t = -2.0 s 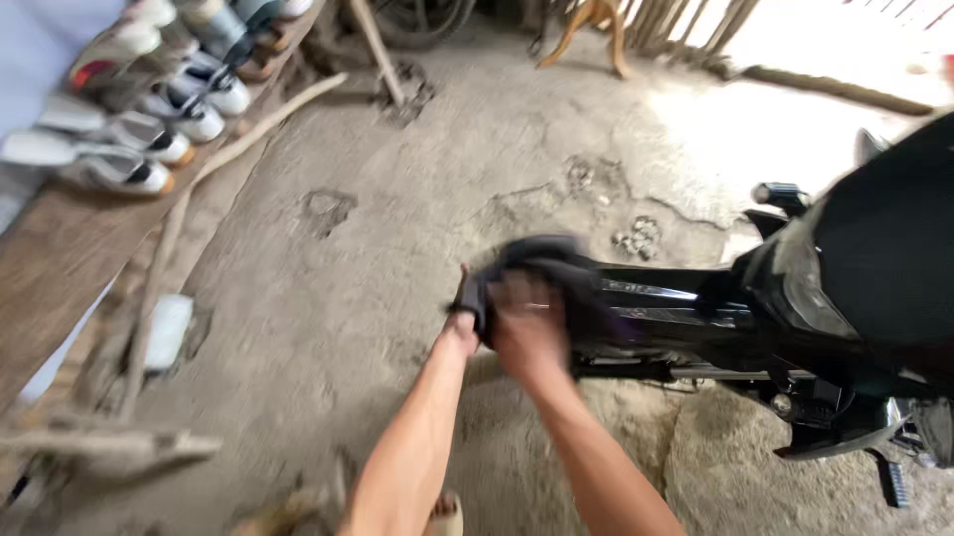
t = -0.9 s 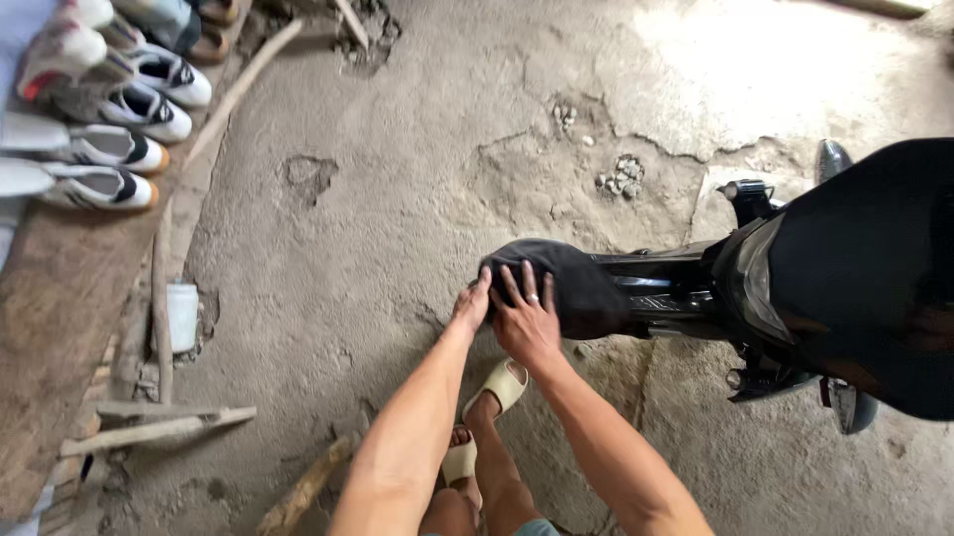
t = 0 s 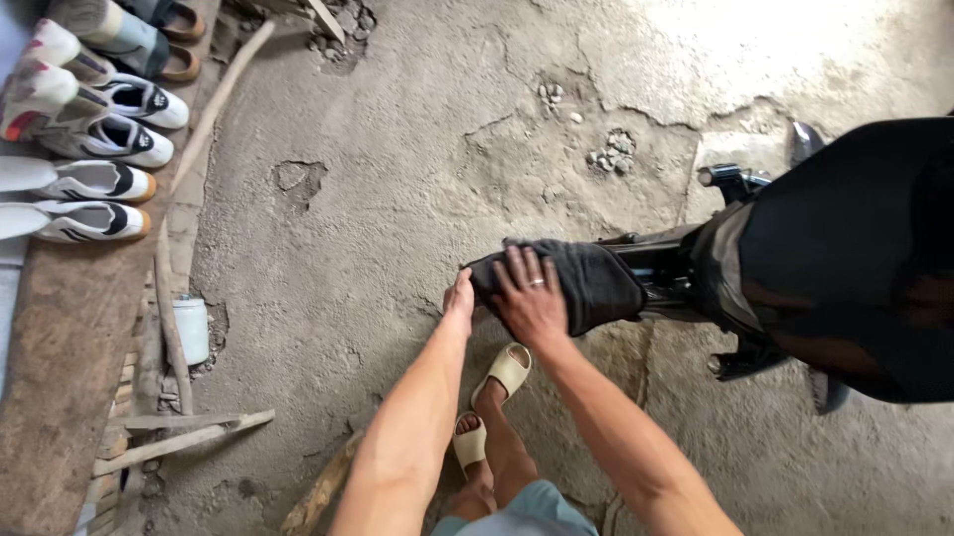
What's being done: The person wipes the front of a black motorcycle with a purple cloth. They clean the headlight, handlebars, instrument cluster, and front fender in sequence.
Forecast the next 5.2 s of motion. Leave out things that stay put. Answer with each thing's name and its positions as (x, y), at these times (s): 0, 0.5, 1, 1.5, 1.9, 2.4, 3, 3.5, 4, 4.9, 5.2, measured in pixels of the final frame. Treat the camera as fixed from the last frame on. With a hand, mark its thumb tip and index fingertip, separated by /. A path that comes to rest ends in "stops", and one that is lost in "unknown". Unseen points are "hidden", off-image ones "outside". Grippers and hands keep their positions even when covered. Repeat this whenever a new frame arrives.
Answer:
purple and dark gray cloth: (563, 284) (591, 268) (595, 265) (609, 250) (634, 245) (593, 256) (591, 274) (589, 277) (607, 281) (550, 270) (553, 258)
left hand: (468, 268)/(476, 280) (556, 253)/(567, 230) (564, 255)/(573, 242) (591, 233)/(604, 226) (588, 230)/(583, 235) (571, 235)/(579, 234) (568, 235)/(572, 236) (566, 233)/(585, 238) (565, 232)/(576, 239) (515, 305)/(519, 262) (599, 267)/(597, 214)
right hand: (497, 297)/(500, 263) (571, 266)/(624, 249) (559, 264)/(607, 263) (599, 242)/(641, 258) (595, 230)/(651, 255) (578, 231)/(622, 251) (558, 246)/(609, 254) (567, 254)/(609, 278) (629, 279)/(661, 305) (525, 201)/(551, 209) (629, 282)/(646, 289)

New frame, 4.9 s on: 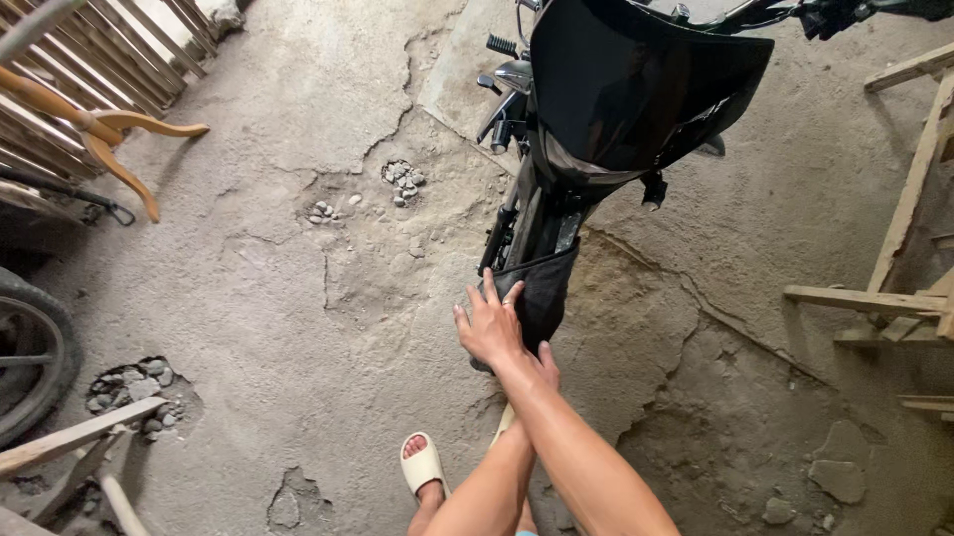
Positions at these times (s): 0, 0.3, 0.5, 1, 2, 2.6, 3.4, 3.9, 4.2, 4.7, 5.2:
purple and dark gray cloth: (531, 302) (520, 295) (528, 288) (507, 200) (519, 184) (510, 214) (522, 324) (526, 258) (522, 267) (528, 294) (504, 197)
left hand: (547, 337)/(508, 320) (542, 260)/(489, 242) (525, 259)/(498, 237) (526, 210)/(517, 190) (538, 197)/(535, 200) (572, 208)/(558, 180) (540, 348)/(517, 306) (570, 236)/(523, 194) (578, 225)/(524, 192) (535, 296)/(519, 277) (526, 166)/(546, 166)
right hand: (463, 307)/(473, 283) (565, 241)/(573, 226) (571, 248)/(582, 231) (567, 222)/(579, 201) (576, 214)/(599, 199) (578, 260)/(600, 241) (547, 351)/(553, 338) (566, 320)/(572, 306) (585, 278)/(594, 264) (533, 259)/(536, 242) (542, 216)/(532, 210)

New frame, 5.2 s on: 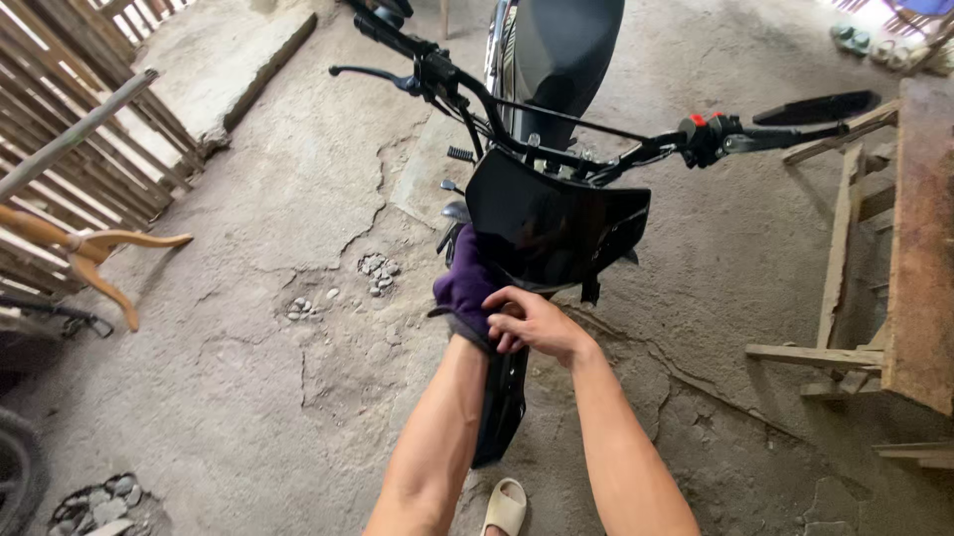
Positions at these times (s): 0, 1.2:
purple and dark gray cloth: (470, 290) (507, 297)
left hand: (489, 261)/(507, 261) (525, 271)/(541, 275)
right hand: (492, 320)/(485, 312) (536, 261)/(526, 261)

